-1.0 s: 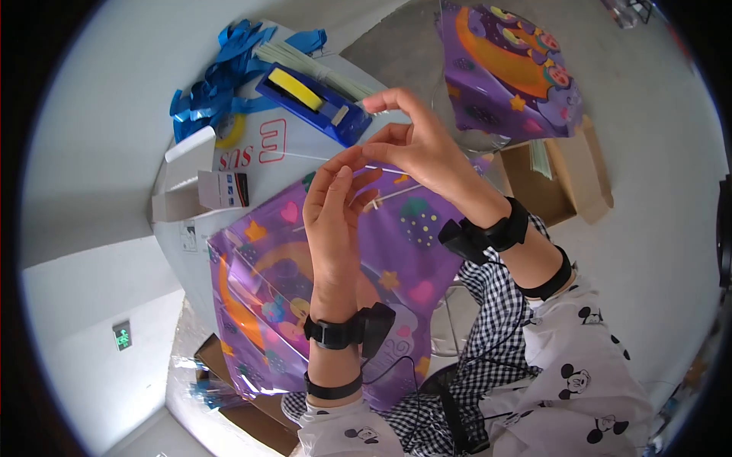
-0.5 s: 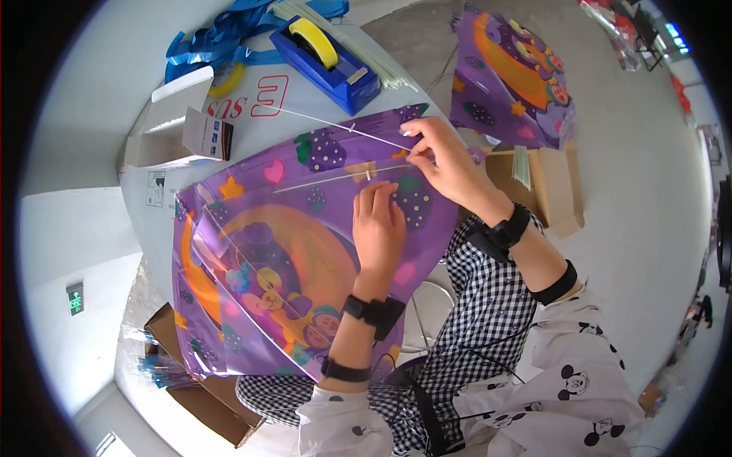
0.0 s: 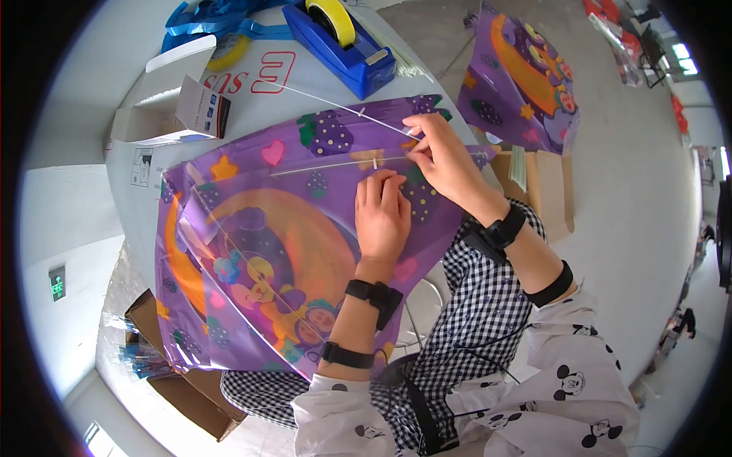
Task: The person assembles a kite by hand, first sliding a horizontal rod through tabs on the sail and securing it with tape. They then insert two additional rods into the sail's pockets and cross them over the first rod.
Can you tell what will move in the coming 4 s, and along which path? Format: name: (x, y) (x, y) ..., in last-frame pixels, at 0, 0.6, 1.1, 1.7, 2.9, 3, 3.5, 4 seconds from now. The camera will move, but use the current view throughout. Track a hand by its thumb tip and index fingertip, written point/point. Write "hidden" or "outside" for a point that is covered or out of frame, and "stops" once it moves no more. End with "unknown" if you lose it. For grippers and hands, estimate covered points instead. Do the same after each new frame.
thin white rod with small connector: (350, 110) (353, 110) (354, 112) (355, 106) (359, 105) (360, 103) (368, 97) (369, 99)
left hand: (398, 194)/(399, 179) (399, 196)/(401, 173) (399, 195)/(402, 173) (401, 199)/(406, 167) (401, 199)/(405, 174) (395, 188)/(396, 170) (387, 156)/(389, 156) (395, 167)/(383, 180)
right hand: (419, 150)/(410, 123) (417, 148)/(411, 121) (417, 151)/(411, 125) (413, 156)/(405, 122) (431, 131)/(423, 119) (423, 133)/(417, 125) (405, 150)/(401, 130) (443, 99)/(449, 81)

